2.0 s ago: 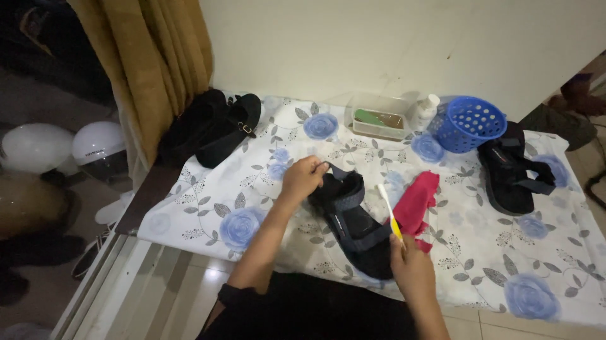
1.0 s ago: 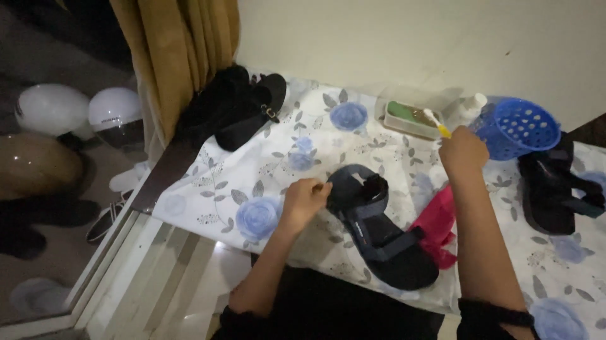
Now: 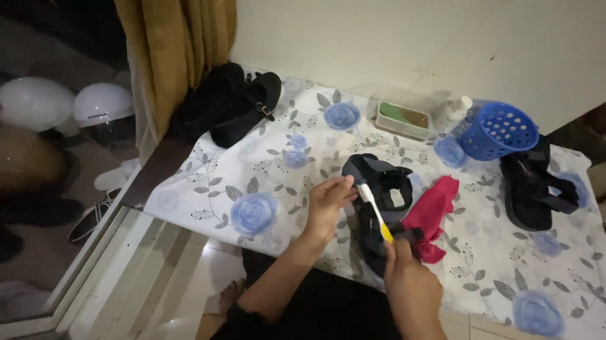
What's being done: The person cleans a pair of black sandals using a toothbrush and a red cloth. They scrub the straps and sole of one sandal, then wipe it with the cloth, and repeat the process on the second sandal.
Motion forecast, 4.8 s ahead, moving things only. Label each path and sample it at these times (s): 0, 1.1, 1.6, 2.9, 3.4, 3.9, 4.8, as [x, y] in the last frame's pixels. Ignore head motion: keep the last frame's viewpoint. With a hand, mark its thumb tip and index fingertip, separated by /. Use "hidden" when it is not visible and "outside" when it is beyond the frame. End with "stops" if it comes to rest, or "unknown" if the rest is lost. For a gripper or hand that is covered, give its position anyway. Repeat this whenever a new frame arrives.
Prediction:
black strap sandal: [381, 210] [375, 219] [377, 221] [372, 222] [374, 222] [376, 218] [369, 215]
yellow and white toothbrush: [383, 225] [374, 186] [366, 190] [364, 178] [395, 171] [431, 116] [379, 197]
left hand: [351, 180]/[355, 180] [346, 165]/[346, 161] [348, 162]/[348, 160] [348, 167]/[342, 156] [358, 168]/[351, 160] [363, 169]/[372, 165] [356, 175]/[363, 166]
right hand: [386, 249]/[397, 253] [383, 197]/[390, 213] [370, 204]/[377, 224] [367, 183]/[370, 204] [407, 184]/[405, 195] [441, 128]/[436, 132] [377, 213]/[387, 221]

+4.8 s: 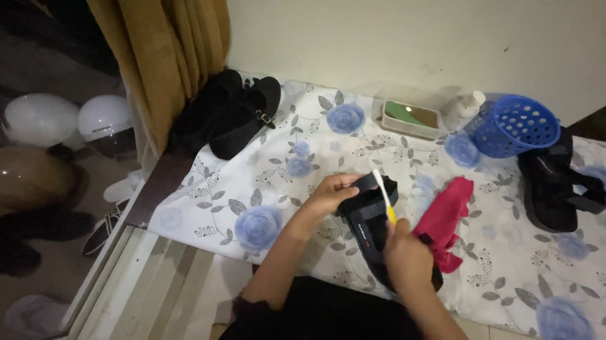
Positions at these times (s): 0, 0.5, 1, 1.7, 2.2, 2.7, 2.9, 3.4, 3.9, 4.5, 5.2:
black strap sandal: [379, 232] [377, 235] [386, 238] [391, 245] [393, 246] [390, 245] [391, 247] [401, 253] [387, 241] [379, 239] [373, 240]
yellow and white toothbrush: [389, 209] [381, 213] [374, 217] [361, 219] [366, 216] [356, 235] [352, 237] [362, 215] [407, 211] [387, 212] [419, 119]
left hand: [362, 190]/[370, 179] [348, 186]/[357, 184] [354, 190]/[362, 184] [344, 191]/[353, 183] [352, 192]/[353, 186] [342, 190]/[344, 184] [342, 194]/[347, 182] [350, 200]/[352, 190] [384, 188]/[386, 180] [352, 199]/[354, 193] [336, 183]/[327, 194]
right hand: [387, 226]/[399, 234] [382, 229]/[395, 239] [376, 234]/[388, 242] [362, 242]/[375, 239] [366, 236]/[375, 243] [361, 261]/[369, 252] [357, 265]/[364, 262] [369, 238]/[372, 238] [406, 227]/[411, 241] [387, 227]/[393, 238] [430, 124]/[430, 127]

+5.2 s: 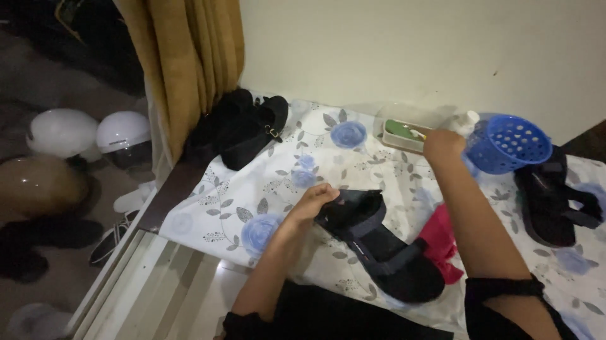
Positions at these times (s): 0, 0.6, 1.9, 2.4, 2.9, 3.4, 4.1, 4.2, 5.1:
black strap sandal: [379, 246] [389, 238] [389, 243] [390, 244] [390, 240] [390, 237] [386, 239] [391, 242] [480, 269]
yellow and white toothbrush: [421, 136] [365, 223] [359, 226] [366, 226] [369, 223] [373, 223] [388, 217] [409, 218] [466, 251]
left hand: [344, 191]/[335, 202] [340, 188]/[342, 200] [330, 199]/[332, 213] [328, 200]/[335, 201] [331, 197]/[325, 199] [332, 197]/[322, 202] [350, 189]/[357, 185] [349, 183]/[360, 191] [436, 216]/[427, 229]
right hand: [432, 141]/[432, 144] [366, 238]/[375, 250] [358, 249]/[364, 257] [363, 241]/[365, 255] [369, 232]/[371, 251] [372, 237]/[377, 251] [385, 224]/[390, 238] [407, 234]/[407, 237] [460, 268]/[469, 282]

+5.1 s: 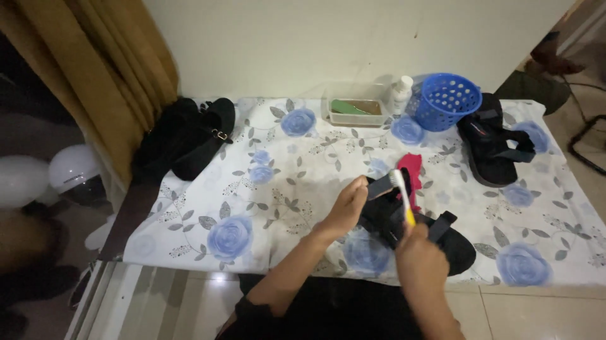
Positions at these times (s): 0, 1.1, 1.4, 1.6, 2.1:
yellow and white toothbrush: [408, 211] [390, 224] [394, 218] [370, 231] [384, 210]
left hand: [368, 186]/[363, 199] [352, 195]/[348, 209] [352, 193]/[347, 207] [350, 192]/[347, 204] [342, 191]/[340, 204]
right hand: [405, 228]/[416, 239] [390, 243]/[403, 251] [394, 238]/[404, 246] [370, 249]/[380, 254] [380, 224]/[388, 235]

